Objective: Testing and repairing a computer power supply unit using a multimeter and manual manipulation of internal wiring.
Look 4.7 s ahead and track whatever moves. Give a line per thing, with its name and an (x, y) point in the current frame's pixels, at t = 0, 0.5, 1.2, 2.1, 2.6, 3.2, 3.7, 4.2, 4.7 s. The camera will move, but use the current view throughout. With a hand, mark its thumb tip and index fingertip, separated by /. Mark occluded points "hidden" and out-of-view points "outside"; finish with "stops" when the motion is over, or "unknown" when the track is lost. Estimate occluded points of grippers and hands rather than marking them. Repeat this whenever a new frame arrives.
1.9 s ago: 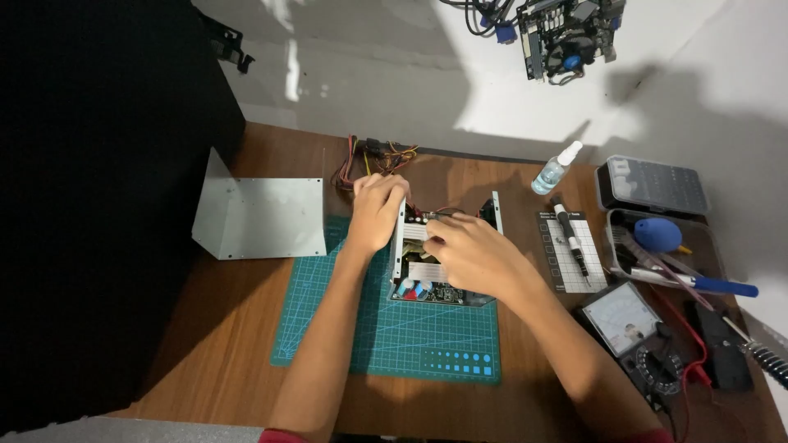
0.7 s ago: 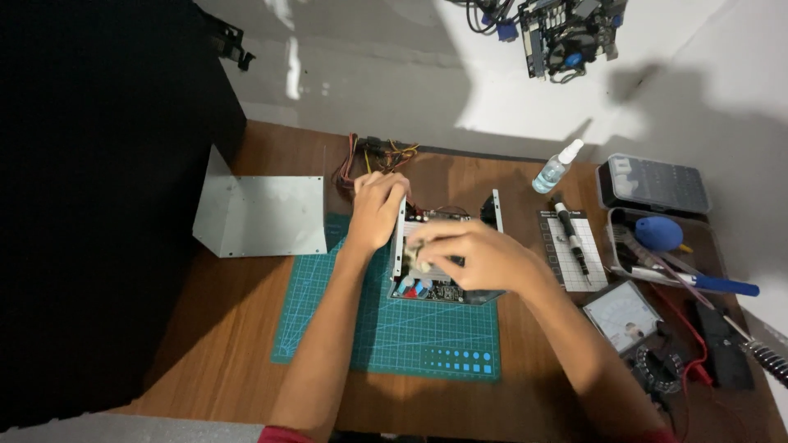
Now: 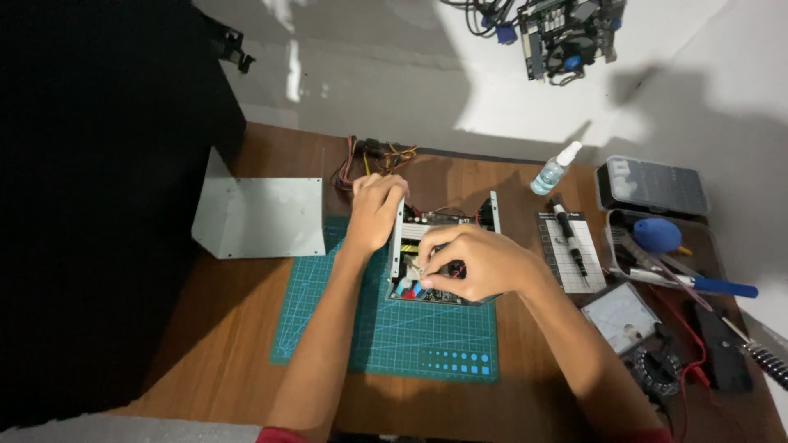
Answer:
beige cleaning cloth: (415, 269) (431, 268) (421, 273) (430, 269) (432, 278) (415, 282) (417, 274) (422, 269) (421, 254)
right hand: (425, 281)/(429, 285) (437, 271)/(430, 272) (437, 272)/(415, 277) (441, 270)/(428, 277) (444, 279)/(430, 293) (428, 277)/(405, 284) (426, 275)/(412, 279) (434, 271)/(419, 273) (428, 260)/(415, 260)

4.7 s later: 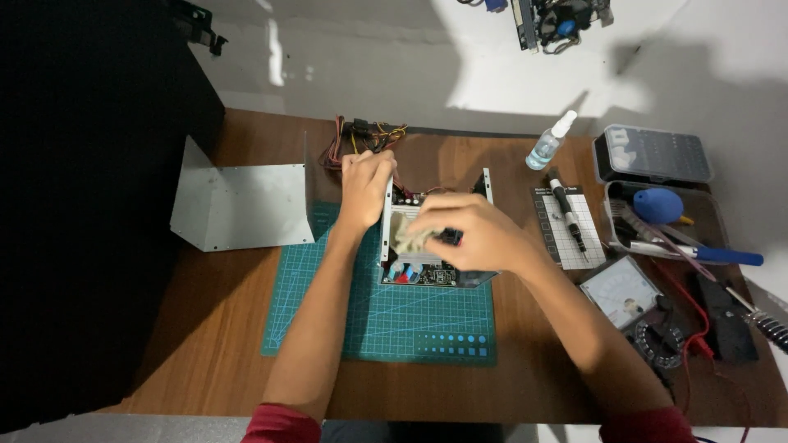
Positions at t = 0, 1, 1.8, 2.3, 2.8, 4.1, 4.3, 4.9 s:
beige cleaning cloth: (410, 235) (431, 246) (422, 247) (418, 240) (462, 156) (452, 191) stops
right hand: (418, 241)/(404, 242) (431, 250)/(425, 248) (425, 251)/(446, 257) (419, 243)/(442, 251) (466, 140)/(461, 141) (488, 151)/(441, 201) (485, 151)/(431, 189) (489, 150)/(453, 201)

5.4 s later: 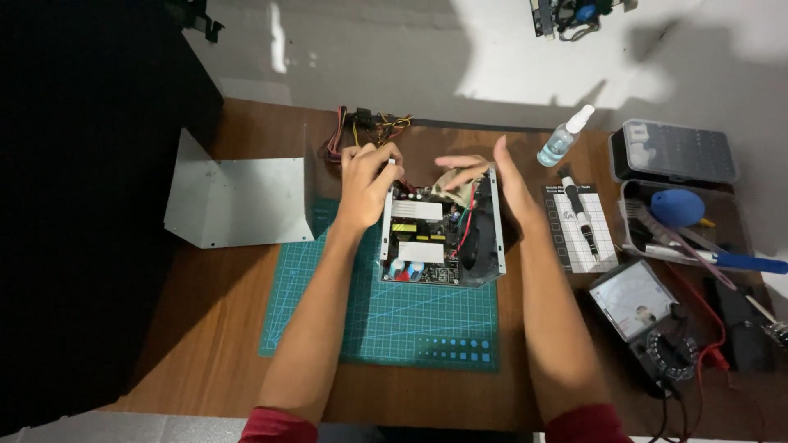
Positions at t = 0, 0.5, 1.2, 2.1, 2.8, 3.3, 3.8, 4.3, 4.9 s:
beige cleaning cloth: (453, 187) (464, 194) (462, 194) (468, 174) (455, 180) (452, 183) (461, 188) (450, 182) (449, 181)
right hand: (498, 144)/(440, 193) (490, 148)/(462, 206) (490, 146)/(466, 199) (491, 186)/(477, 163) (507, 136)/(466, 177) (491, 137)/(451, 198) (490, 139)/(454, 176) (485, 145)/(453, 195) (486, 147)/(456, 198)

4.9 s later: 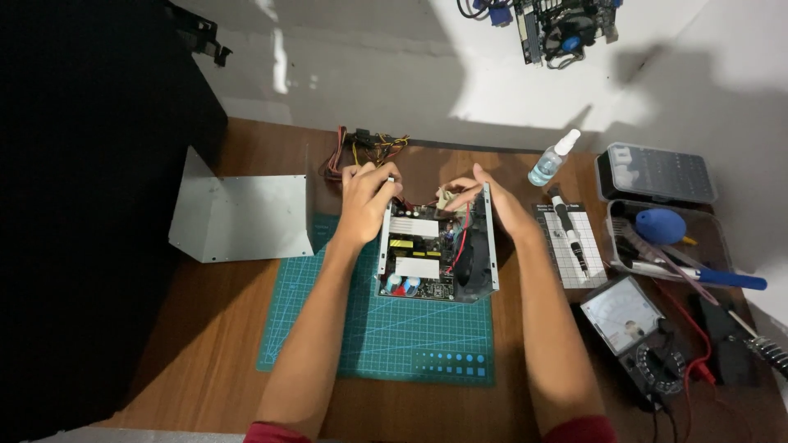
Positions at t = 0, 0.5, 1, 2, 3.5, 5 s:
right hand: (481, 168)/(453, 216) (476, 171)/(449, 214) (475, 166)/(448, 215) (479, 163)/(446, 196) (484, 164)/(444, 187) (478, 167)/(448, 182)

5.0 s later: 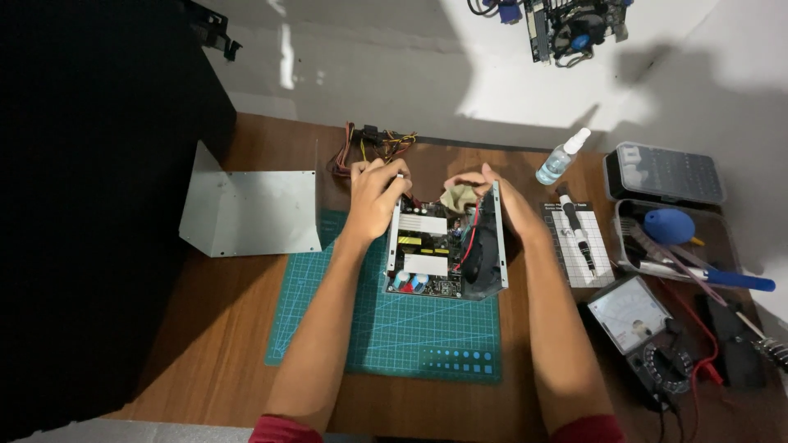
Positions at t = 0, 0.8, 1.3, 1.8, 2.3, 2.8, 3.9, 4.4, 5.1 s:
beige cleaning cloth: (458, 196) (474, 186) (489, 168) (495, 153) (431, 211) hidden (431, 204) hidden hidden
right hand: (487, 164)/(456, 180) (494, 175)/(494, 185) (497, 170)/(515, 175) (487, 161)/(500, 152) (411, 222)/(398, 222) (416, 200)/(413, 198) (430, 208)/(420, 194) (416, 199)/(426, 213) (425, 196)/(412, 194)

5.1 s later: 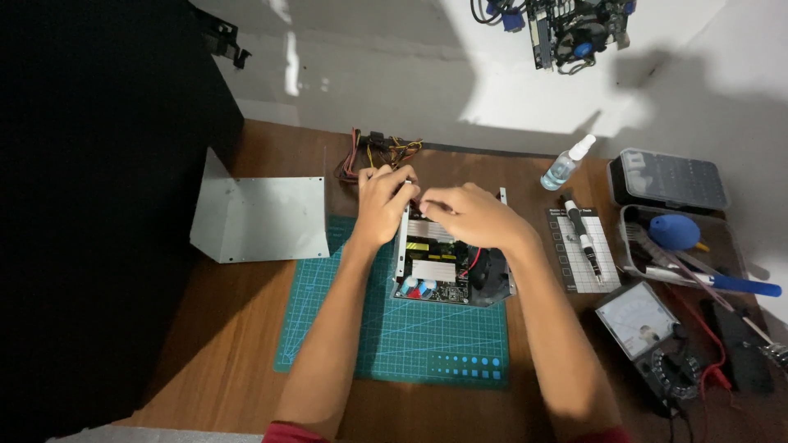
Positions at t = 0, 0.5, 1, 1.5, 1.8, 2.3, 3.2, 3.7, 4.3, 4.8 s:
beige cleaning cloth: hidden (458, 239) (429, 207) hidden hidden hidden (429, 219) (439, 220) (433, 231) (430, 226)
right hand: (432, 204)/(419, 202) (440, 207)/(417, 203) (437, 212)/(431, 204) (434, 226)/(435, 231) (434, 218)/(441, 235) (454, 223)/(423, 223) (422, 229)/(413, 228) (422, 226)/(413, 227) (428, 220)/(421, 216) (425, 228)/(426, 227)

